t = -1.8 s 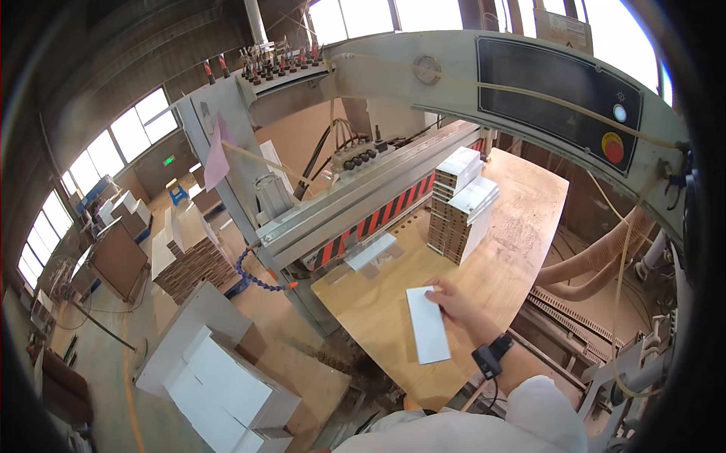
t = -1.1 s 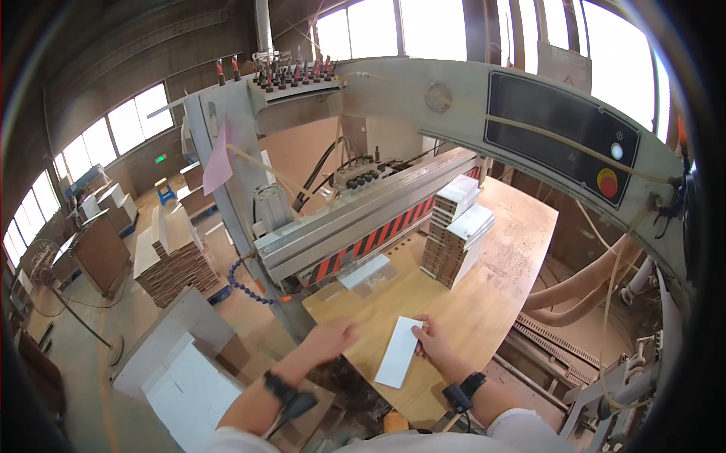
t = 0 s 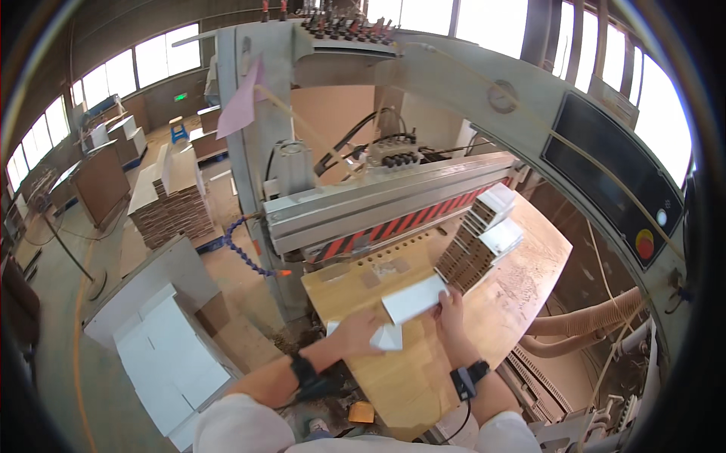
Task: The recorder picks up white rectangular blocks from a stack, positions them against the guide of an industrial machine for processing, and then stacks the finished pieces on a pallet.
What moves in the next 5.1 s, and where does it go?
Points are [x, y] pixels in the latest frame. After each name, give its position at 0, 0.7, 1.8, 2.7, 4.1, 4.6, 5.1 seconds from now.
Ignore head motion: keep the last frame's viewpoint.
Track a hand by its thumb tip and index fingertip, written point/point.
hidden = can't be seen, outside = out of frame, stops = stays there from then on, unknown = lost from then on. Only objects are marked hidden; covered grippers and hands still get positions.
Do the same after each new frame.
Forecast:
white rectangular block: [365, 336] [220, 452] hidden hidden hidden hidden hidden
white rectangular block: [414, 299] [397, 251] [377, 260] [377, 260] [373, 262] [386, 270] [314, 385]
white rectangular block: [501, 237] [501, 237] [501, 237] [499, 232] [411, 329] [413, 325] [388, 262]
left hand: [379, 351]/[380, 325] outside/[226, 444] [305, 385]/[298, 374] [390, 357]/[386, 346] [406, 274]/[407, 268] [405, 285]/[408, 260] [334, 402]/[334, 370]
right hand: [440, 291]/[441, 288] [420, 246]/[422, 238] [413, 280]/[410, 285] [513, 225]/[513, 227] [436, 309]/[435, 305] [441, 309]/[439, 305] [411, 259]/[414, 255]

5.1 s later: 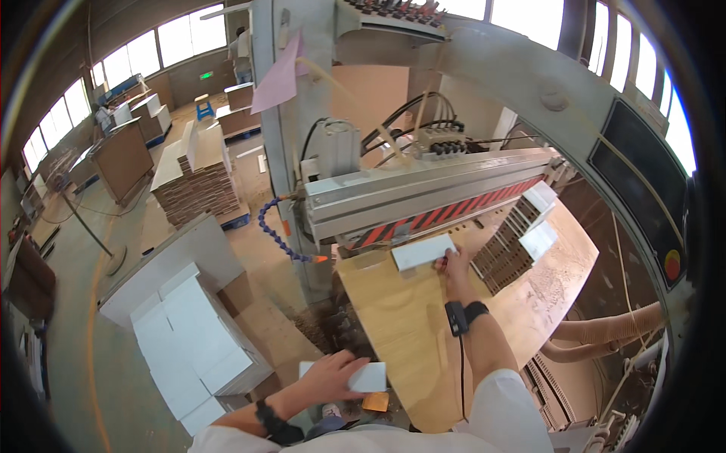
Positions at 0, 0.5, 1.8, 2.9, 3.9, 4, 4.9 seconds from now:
white rectangular block: [343, 377] [222, 442] hidden hidden hidden hidden hidden
white rectangular block: [423, 251] [430, 239] [415, 250] [415, 250] [408, 251] [406, 253] [353, 374]
white rectangular block: [539, 240] [539, 240] [539, 240] [532, 243] [544, 276] [524, 308] [421, 246]
left hand: [360, 395]/[364, 363] [244, 447]/[222, 429] [218, 416]/[204, 401] [420, 354]/[419, 342] [444, 259]/[445, 253] [442, 254]/[440, 249] [367, 389]/[364, 361]
right hand: [447, 250]/[449, 247] [450, 236]/[451, 229] [469, 275]/[468, 272] [555, 239]/[556, 244] [562, 277]/[570, 263] [543, 307]/[545, 294] [447, 242]/[450, 236]

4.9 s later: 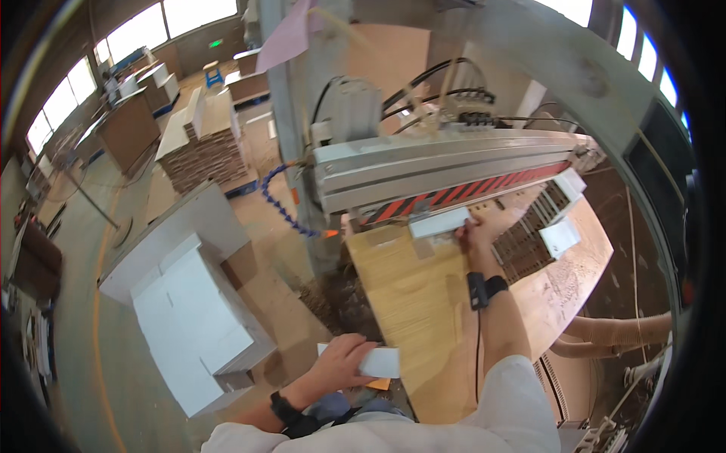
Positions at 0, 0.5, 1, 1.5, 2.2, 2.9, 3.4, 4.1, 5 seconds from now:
white rectangular block: [360, 361] [281, 374] [262, 371] hidden hidden hidden hidden hidden [266, 364]
white rectangular block: [439, 223] [433, 226] [433, 226] [433, 226] [433, 226] [433, 226] [433, 226] [424, 231] [313, 393]
white rectangular block: [559, 237] [559, 237] [559, 237] [559, 237] [552, 232] [457, 307] [458, 317] [455, 315] [435, 223]
left hand: [373, 376]/[371, 347] [305, 380]/[301, 355] [291, 365]/[287, 351] [299, 369]/[296, 355] [443, 335]/[449, 319] [437, 336]/[446, 320] [428, 305]/[434, 289] [466, 254]/[473, 242] [331, 404]/[327, 381]
right hand: [465, 220]/[468, 214] [475, 228]/[480, 219] [488, 275]/[487, 272] [481, 281]/[478, 280] [568, 234]/[573, 230] [488, 294]/[484, 289] [491, 298]/[484, 294] [488, 298]/[482, 294] [456, 216]/[457, 210]

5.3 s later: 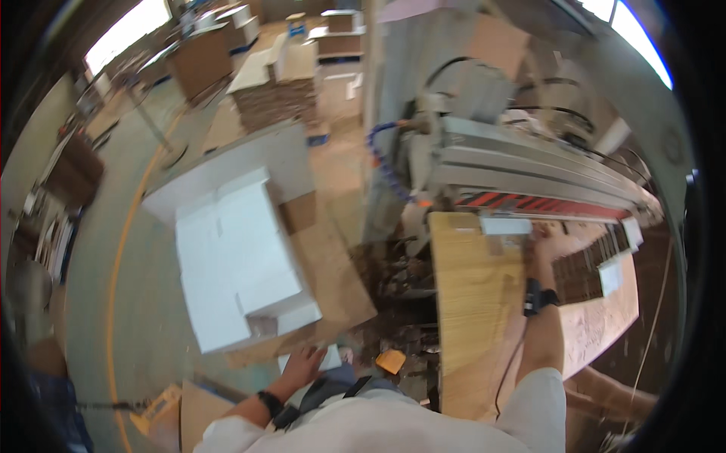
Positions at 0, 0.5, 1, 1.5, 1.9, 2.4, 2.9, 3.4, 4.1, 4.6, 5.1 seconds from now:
white rectangular block: [310, 361] [297, 321] hidden hidden hidden hidden [299, 315] stops
white rectangular block: [506, 226] [507, 227] [507, 227] [507, 227] [507, 227] [507, 227] [507, 227] [507, 227] [513, 243] [411, 334] [306, 350]
white rectangular block: [611, 279] [611, 279] [611, 279] [611, 279] [611, 279] [604, 273] [526, 328] [513, 333] [519, 327] [509, 229] [512, 227]
left hand: [325, 373]/[327, 348] [322, 325]/[323, 311] [323, 318]/[316, 309] [410, 305]/[413, 286] [487, 343]/[497, 327] [487, 339]/[495, 325] [491, 336]/[498, 324] [509, 281]/[510, 277] [522, 264]/[532, 250] [409, 355]/[428, 323] [319, 363]/[318, 338]
right hand: [535, 226]/[538, 221] [545, 288]/[547, 286] [538, 291]/[535, 291] [529, 287]/[524, 287] [623, 279]/[626, 281] [611, 274]/[615, 274] [554, 314]/[553, 306] [540, 319]/[538, 313] [545, 319]/[542, 313] [532, 235]/[534, 232] [536, 234]/[542, 228]

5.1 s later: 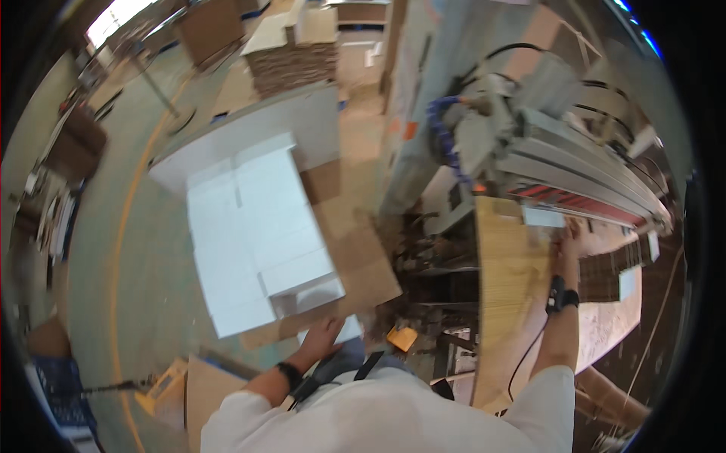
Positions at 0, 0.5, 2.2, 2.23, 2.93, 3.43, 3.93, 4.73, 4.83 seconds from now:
white rectangular block: [330, 332] [321, 297] stops
white rectangular block: [543, 217] [543, 219] [543, 219] [543, 219] [543, 219] [527, 212] [529, 266] [351, 339] [343, 336]
white rectangular block: [652, 246] [652, 246] [644, 239] [643, 238] [606, 274] [543, 324] [585, 280] [533, 217] [536, 217]
left hand: [342, 344]/[342, 318] [342, 303]/[333, 288] [512, 330]/[517, 322] [512, 330]/[517, 323] [534, 285]/[540, 271] [553, 233]/[554, 226] [525, 290]/[540, 262] [361, 355]/[357, 328] [354, 349]/[351, 323]
right hand: [564, 228]/[570, 222] [564, 266]/[565, 265] [655, 255]/[655, 262] [654, 256]/[656, 263] [616, 286]/[621, 263] [548, 345]/[557, 310] [573, 313]/[589, 282] [548, 233]/[552, 227] [552, 231]/[555, 228]

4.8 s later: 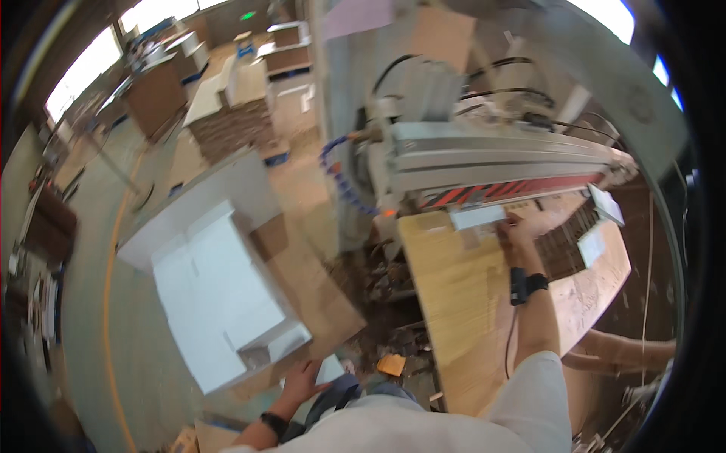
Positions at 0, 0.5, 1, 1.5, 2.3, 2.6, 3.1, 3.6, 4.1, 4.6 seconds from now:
white rectangular block: [314, 375] [292, 344] stops
white rectangular block: [478, 216] [479, 218] [479, 218] [479, 218] [479, 218] [479, 218] [467, 219] [474, 225] [418, 340] [306, 376]
white rectangular block: [606, 205] [606, 205] [606, 205] [595, 199] [545, 264] [542, 261] [513, 309] [505, 321] [479, 223] [479, 216]
left hand: [329, 385]/[320, 361] [317, 346]/[304, 328] [308, 343]/[298, 335] [451, 327]/[453, 316] [473, 321]/[474, 312] [477, 311]/[479, 302] [499, 230]/[501, 221] [503, 243]/[506, 233] [428, 363]/[442, 328] [323, 386]/[312, 362]
right hand: [500, 223]/[503, 220] [519, 261]/[523, 251] [514, 258]/[512, 258] [621, 219]/[620, 230] [554, 261]/[560, 251] [549, 262]/[555, 250] [537, 297]/[537, 287] [527, 314]/[527, 304] [502, 221]/[506, 219] [505, 214]/[507, 209]

